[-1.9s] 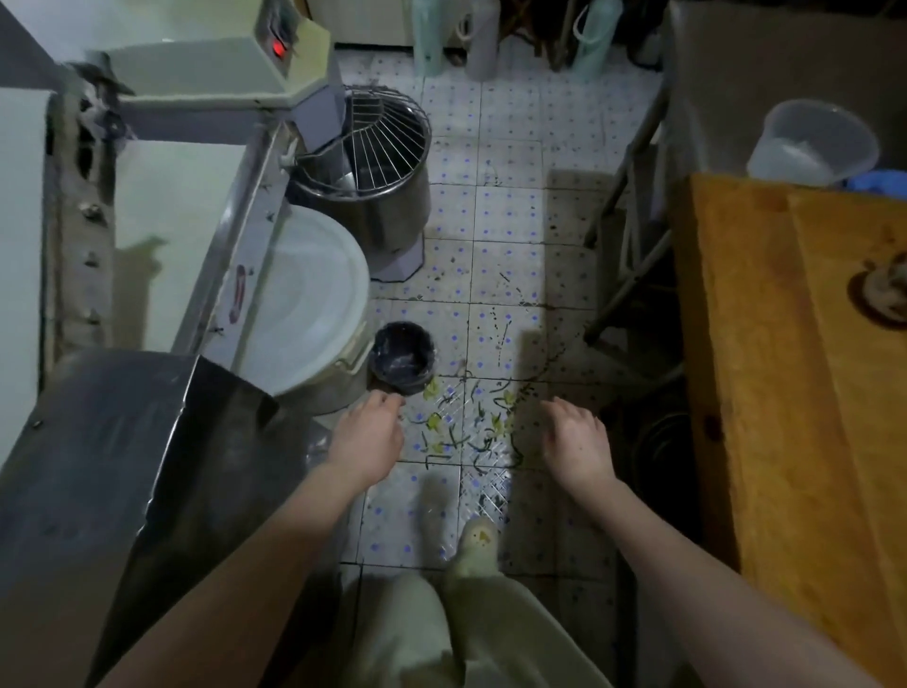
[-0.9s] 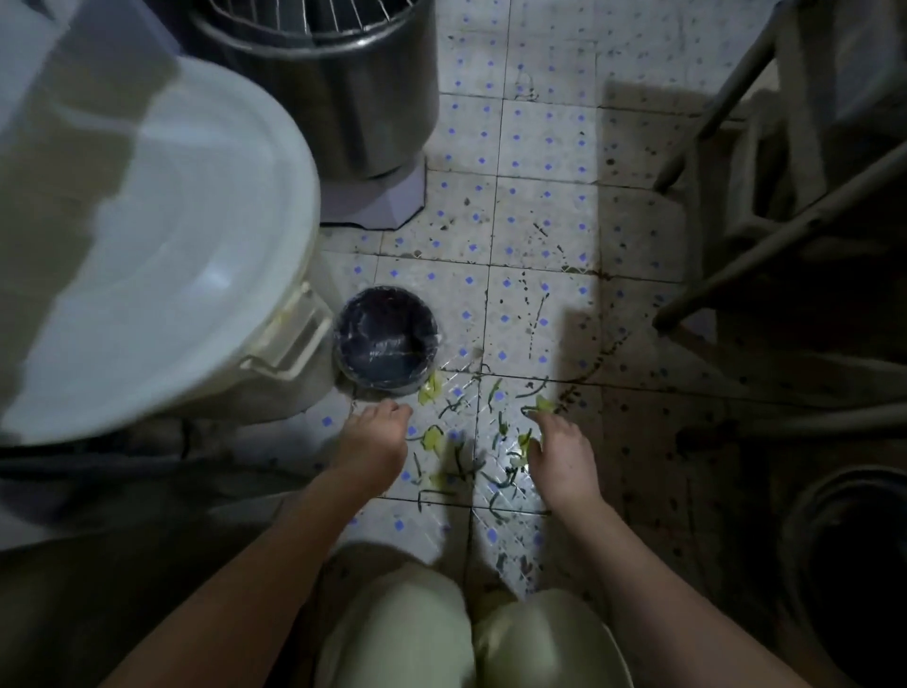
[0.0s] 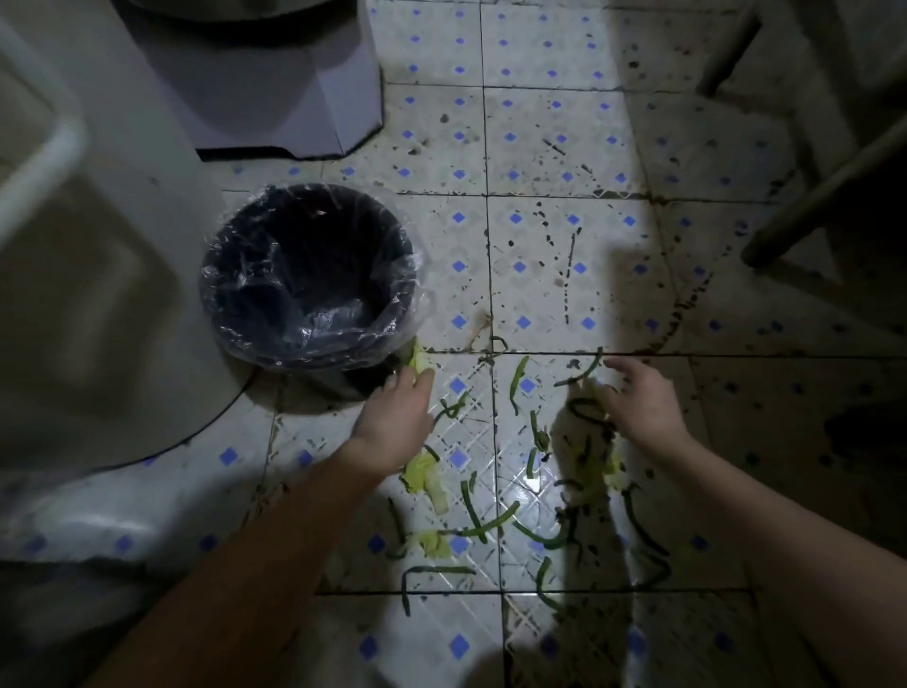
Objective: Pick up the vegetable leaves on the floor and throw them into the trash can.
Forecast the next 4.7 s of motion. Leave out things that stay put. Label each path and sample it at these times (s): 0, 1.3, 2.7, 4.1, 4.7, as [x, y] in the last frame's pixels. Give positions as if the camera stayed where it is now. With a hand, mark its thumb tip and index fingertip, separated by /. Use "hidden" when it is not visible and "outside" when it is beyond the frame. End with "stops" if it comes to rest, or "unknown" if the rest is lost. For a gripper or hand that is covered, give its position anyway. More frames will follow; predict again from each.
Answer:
yellow-green leaf with green stalk: [417, 359] [417, 359] [424, 366] hidden [375, 300]
thin green stalk: [517, 383] [517, 383] hidden [518, 339] [483, 271]
left hand: [426, 407]/[428, 364] [431, 389]/[440, 359] [427, 394]/[447, 377] [412, 381]/[456, 351] [334, 300]/[365, 266]
right hand: [602, 383]/[606, 359] [585, 401]/[573, 380] [527, 382]/[503, 364] [562, 344]/[533, 335] [516, 276]/[503, 275]

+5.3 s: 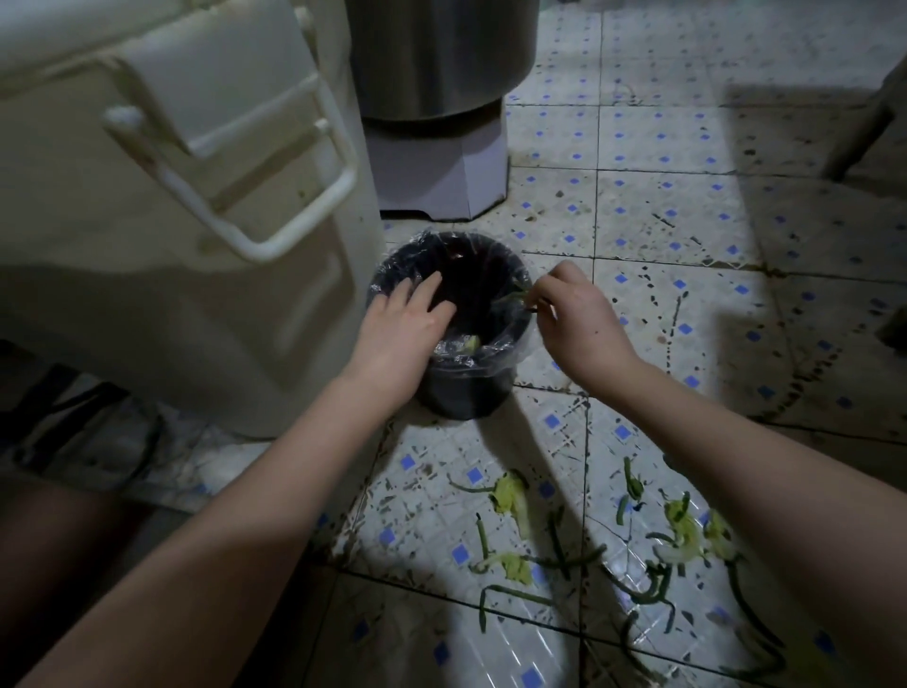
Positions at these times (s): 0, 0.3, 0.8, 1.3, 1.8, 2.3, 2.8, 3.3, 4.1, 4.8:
thin green stalk: [519, 298] [482, 326] hidden hidden hidden hidden hidden hidden hidden hidden
pale lettuce leaf with white stem: [510, 496] [510, 496] [510, 496] [510, 496] [522, 510] [521, 523] [513, 514] [509, 489] [478, 305] [447, 349]
pair of green stalks: [563, 553] [563, 553] [563, 553] [563, 553] [563, 553] [545, 561] [548, 544] [582, 489] [588, 294] [462, 342]
left hand: [413, 333]/[450, 291] [412, 343]/[424, 311] [487, 433]/[506, 402] [490, 505]/[508, 470] [517, 506]/[526, 464] [502, 503]/[520, 502] [496, 500]/[514, 501] [483, 480]/[517, 462] [452, 303]/[478, 277] [388, 359]/[408, 328]
right hand: [546, 304]/[534, 304] [510, 308]/[490, 299] [611, 388]/[585, 372] [610, 491]/[577, 457] [578, 550]/[548, 506] [570, 574]/[536, 525] [578, 574]/[537, 541] [609, 497]/[582, 482] [620, 301]/[588, 291] [471, 313]/[451, 293]

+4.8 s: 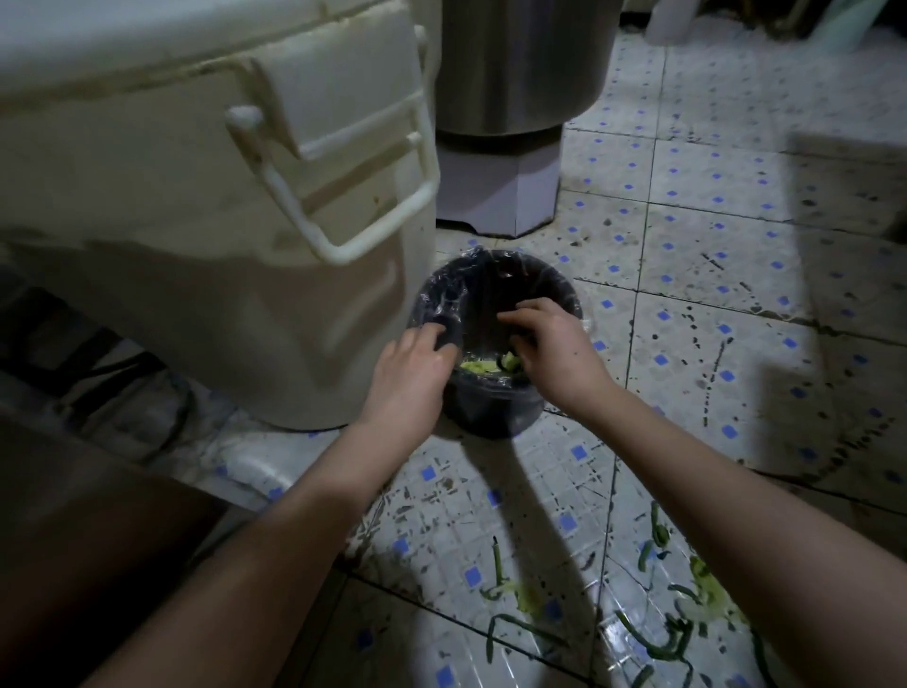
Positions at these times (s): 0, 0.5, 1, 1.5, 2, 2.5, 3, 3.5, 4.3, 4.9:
small lettuce leaf with bent stalks: [526, 599] [526, 599] [526, 599] [526, 599] [541, 615] [524, 557] [521, 551] [536, 537] [552, 533] [553, 530]
short dark green stalk pieces: [658, 529] [658, 529] [658, 529] [658, 529] [658, 529] [658, 529] [658, 529] [658, 529] [642, 524] [634, 542]
left hand: [431, 370]/[454, 341] [500, 435]/[514, 408] [482, 560]/[502, 540] [516, 632]/[521, 583] [496, 604]/[526, 600] [492, 550]/[503, 550] [484, 546]/[497, 554] [497, 528]/[527, 519] [506, 533]/[540, 520] [512, 527]/[546, 514]
right hand: [520, 335]/[502, 312] [595, 393]/[567, 359] [616, 528]/[582, 480] [632, 623]/[591, 573] [644, 632]/[611, 601] [643, 630]/[611, 605] [613, 598]/[582, 564] [603, 561]/[572, 539] [654, 561]/[634, 546] [669, 572]/[636, 554]

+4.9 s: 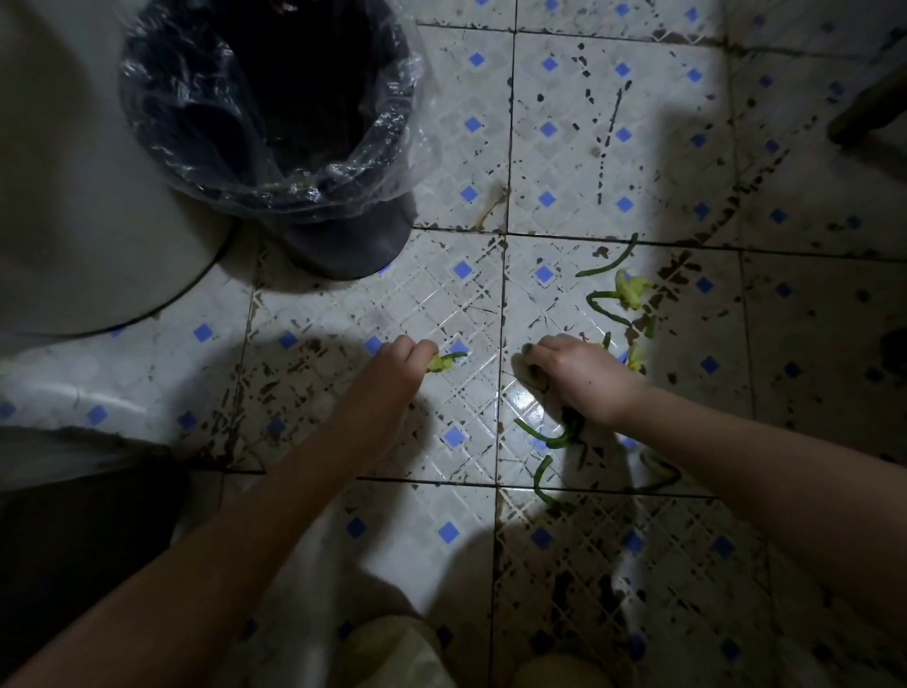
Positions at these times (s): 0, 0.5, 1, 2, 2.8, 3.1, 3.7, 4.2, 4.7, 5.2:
small lettuce leaf with bent stalks: [442, 363] [440, 363] [433, 359] [404, 162] [273, 177] [273, 177] hidden hidden hidden hidden
short dark green stalk pieces: [529, 350] [532, 349] [526, 309] [507, 180] [323, 94] hidden hidden hidden hidden hidden
left hand: [395, 374]/[431, 349] [395, 377]/[426, 350] [383, 385]/[418, 354] [326, 198]/[369, 143] [171, 189]/[209, 133] [154, 192]/[201, 133] [421, 202]/[475, 150] [557, 261]/[586, 232] [607, 310]/[639, 258] [590, 296]/[632, 284]
right hand: [563, 370]/[531, 362] [564, 374]/[528, 365] [562, 367]/[527, 344] [578, 183]/[521, 159] [383, 113]/[331, 82] [370, 137]/[313, 82] [675, 219]/[635, 167] [732, 282]/[725, 296] [720, 377]/[715, 339] [715, 373]/[699, 351]

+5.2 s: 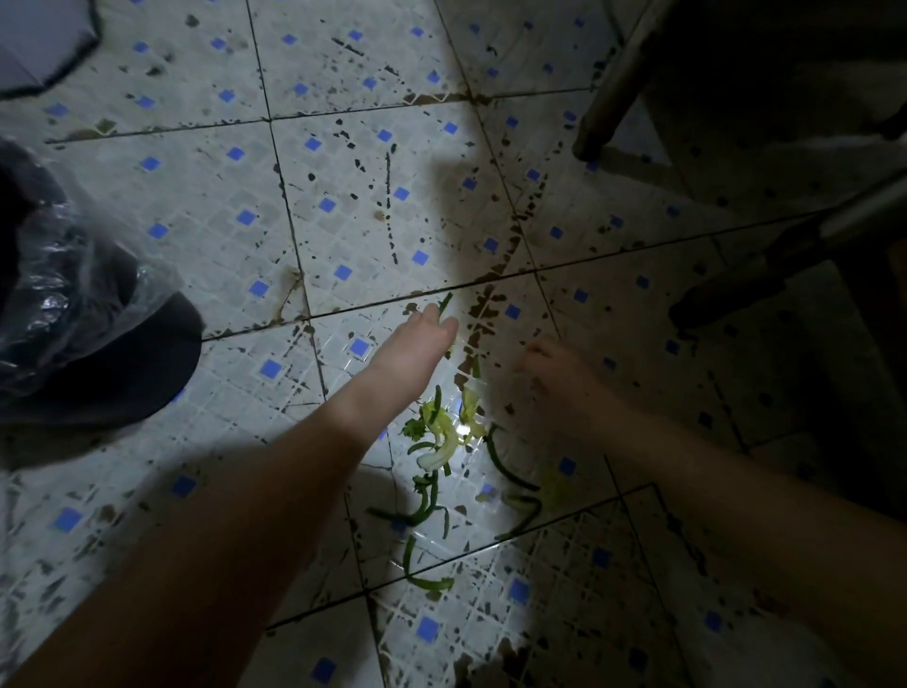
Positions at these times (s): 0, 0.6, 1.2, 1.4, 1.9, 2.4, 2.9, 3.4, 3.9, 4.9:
yellow-green leaf with curved stalks: [446, 329] [419, 341] [382, 370] [376, 376] [357, 384] [344, 389] [289, 377] [123, 311] outside outside
clump of pale lettuce leaves: [446, 428] [446, 428] [436, 432] [436, 431] [425, 433] [417, 432] [403, 364] [276, 286] [38, 246] hidden
left hand: [406, 357]/[442, 334] [387, 352]/[409, 344] [368, 382]/[380, 366] [361, 391]/[371, 373] [334, 397]/[351, 383] [318, 405]/[340, 390] [256, 412]/[273, 387] [52, 381]/[93, 328] outside outside
right hand: [535, 397]/[519, 380] [470, 407]/[459, 361] [475, 417]/[446, 413] [464, 400]/[440, 399] [450, 426]/[422, 405] [441, 420]/[421, 419] [423, 358]/[397, 354] [294, 274]/[262, 253] [79, 236]/[16, 216] [82, 291]/[26, 250]

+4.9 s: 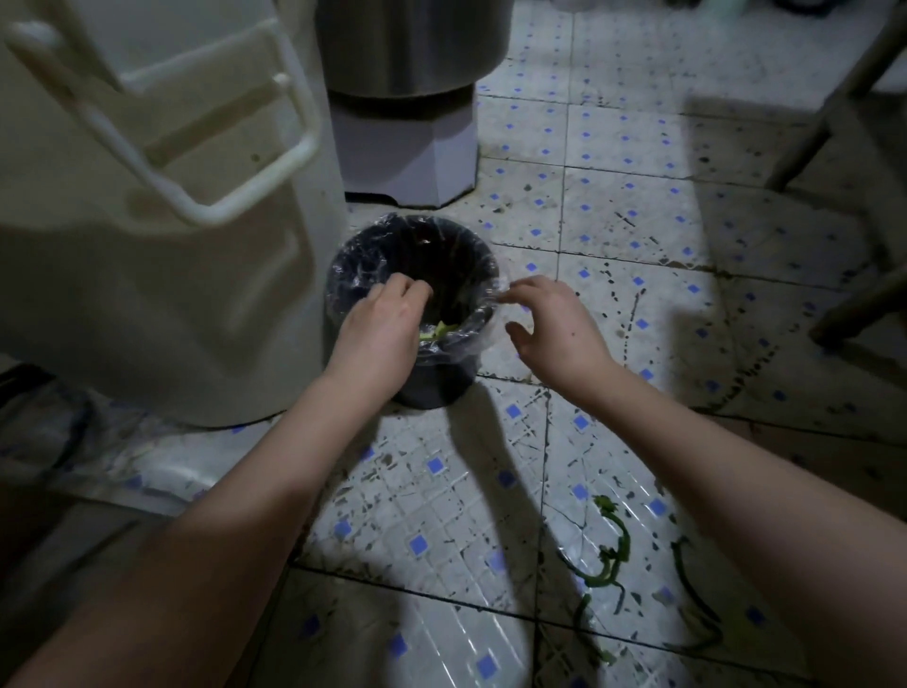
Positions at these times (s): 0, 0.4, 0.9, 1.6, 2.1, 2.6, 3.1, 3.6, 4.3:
bunch of curled green stalks: [609, 553] [609, 553] [609, 553] [609, 553] [630, 554] [639, 544] [644, 541] [649, 547] [649, 568]
left hand: [400, 317]/[420, 289] [489, 367]/[503, 338] [531, 477]/[553, 448] [581, 582]/[606, 507] [610, 578]/[632, 512] [582, 548]/[620, 543] [587, 542]/[627, 542] [602, 570]/[644, 552] [586, 549]/[619, 564]
right hand: [511, 321]/[495, 295] [595, 415]/[573, 384] [662, 539]/[632, 505] [695, 566]/[674, 539] [726, 581]/[711, 552] [687, 620]/[689, 582] [688, 644]/[677, 602] [690, 615]/[677, 607] [694, 604]/[698, 606]

